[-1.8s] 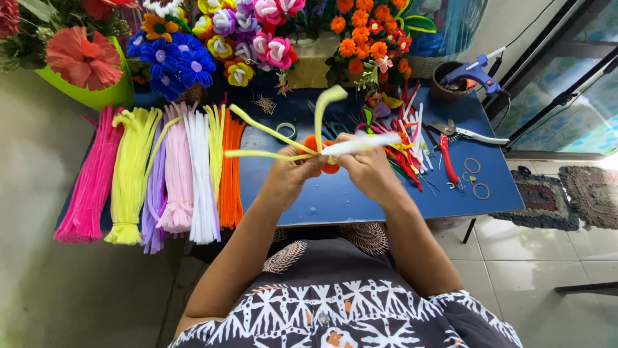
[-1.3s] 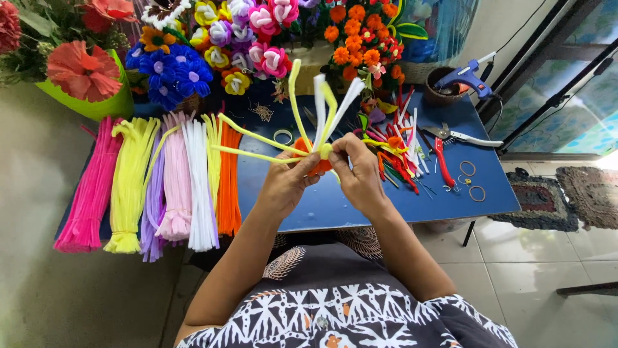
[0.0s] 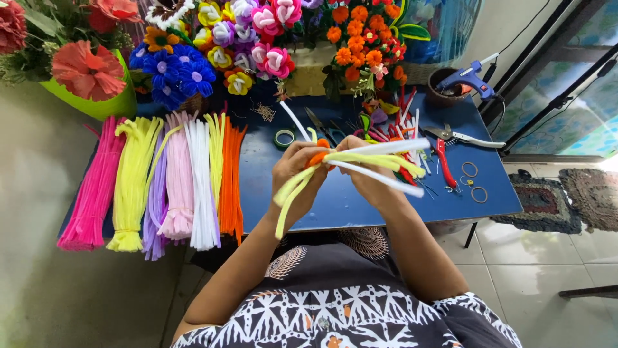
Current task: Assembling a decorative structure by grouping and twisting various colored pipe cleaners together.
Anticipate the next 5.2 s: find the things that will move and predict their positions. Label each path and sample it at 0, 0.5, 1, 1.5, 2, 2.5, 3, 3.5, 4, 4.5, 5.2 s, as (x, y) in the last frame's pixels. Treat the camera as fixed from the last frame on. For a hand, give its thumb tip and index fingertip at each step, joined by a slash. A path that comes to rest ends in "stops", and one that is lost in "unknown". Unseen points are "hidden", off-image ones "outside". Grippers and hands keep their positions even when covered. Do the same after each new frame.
left hand: (326, 158)/(328, 149) (329, 160)/(330, 150) (326, 163)/(326, 156) (332, 169)/(326, 161) (322, 159)/(320, 160) (327, 161)/(324, 160) (328, 164)/(326, 146) (324, 157)/(324, 149) (325, 158)/(326, 153) (327, 161)/(327, 161) (325, 165)/(326, 159)
right hand: (337, 155)/(338, 165) (341, 158)/(333, 158) (333, 159)/(331, 165) (335, 161)/(332, 157) (327, 163)/(331, 170) (332, 160)/(334, 166) (338, 156)/(336, 160) (333, 159)/(334, 162) (328, 160)/(328, 164) (329, 159)/(327, 165) (331, 166)/(331, 170)

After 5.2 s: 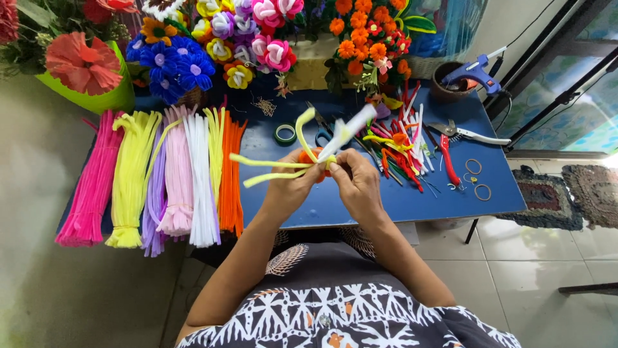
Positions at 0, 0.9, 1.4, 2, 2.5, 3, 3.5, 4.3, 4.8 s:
yellow, white and orange pipe cleaner flower: (320, 161) (321, 172) (320, 173) (321, 177) (320, 175) (319, 177) (318, 178) (331, 168) (320, 172)
left hand: (327, 163)/(327, 156) (315, 165)/(318, 155) (314, 166)/(319, 160) (324, 177)/(325, 169) (321, 173)/(323, 168) (319, 174)/(322, 172) (311, 170)/(319, 168) (305, 164)/(303, 143) (281, 130)/(286, 117)
right hand: (333, 163)/(333, 167) (338, 162)/(336, 158) (341, 163)/(344, 160) (337, 167)/(335, 158) (350, 157)/(346, 147) (351, 156)/(344, 145) (353, 142)/(343, 148) (337, 127)/(330, 134) (320, 147)/(318, 159)

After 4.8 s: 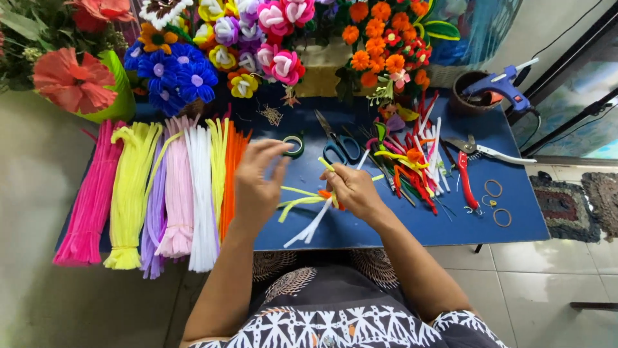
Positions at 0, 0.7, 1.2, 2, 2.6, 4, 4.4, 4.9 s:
yellow, white and orange pipe cleaner flower: (328, 198) (331, 215) (329, 217) (329, 219) (331, 219) (335, 219) (326, 217) (331, 216)
left hand: (287, 158)/(292, 145) (307, 172)/(309, 172) (302, 166)/(304, 169) (308, 173)/(310, 171) (305, 182)/(303, 179) (299, 194)/(296, 191) (295, 173)/(295, 176) (297, 190)/(296, 189)
right hand: (329, 171)/(326, 184) (321, 179)/(323, 191) (314, 182)/(323, 195) (315, 186)/(324, 197) (319, 186)/(323, 194) (313, 192)/(319, 196) (305, 188)/(311, 196) (309, 189)/(316, 196)

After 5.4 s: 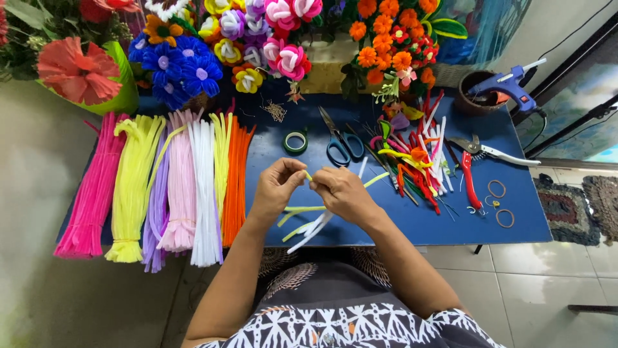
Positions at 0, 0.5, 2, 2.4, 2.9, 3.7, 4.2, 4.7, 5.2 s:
right hand: (311, 183)/(317, 189) (315, 185)/(320, 192) (310, 193)/(313, 199) (316, 190)/(319, 194) (317, 190)/(321, 196) (310, 193)/(318, 204) (315, 195)/(320, 199) (310, 193)/(315, 202) (315, 191)/(322, 200)

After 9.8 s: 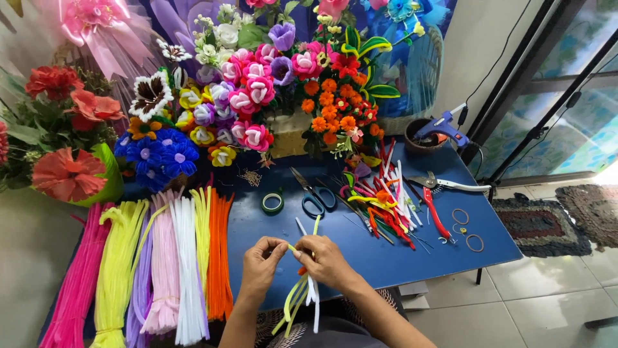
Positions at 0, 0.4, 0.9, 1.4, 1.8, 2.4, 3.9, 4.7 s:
yellow, white and orange pipe cleaner flower: (306, 273) (307, 274) (299, 275) (303, 269) (303, 269) (300, 269) (302, 253) (297, 254)
left hand: (287, 245)/(288, 247) (286, 248)/(289, 250) (281, 244)/(283, 247) (287, 251)/(287, 249) (286, 245)/(286, 247) (284, 247)/(285, 249) (281, 217)/(289, 215) (286, 219)/(290, 219)
right hand: (295, 252)/(299, 257) (295, 254)/(299, 259) (291, 255)/(294, 260) (293, 250)/(297, 255) (295, 250)/(300, 256) (294, 251)/(299, 257) (298, 230)/(302, 240) (291, 231)/(296, 240)

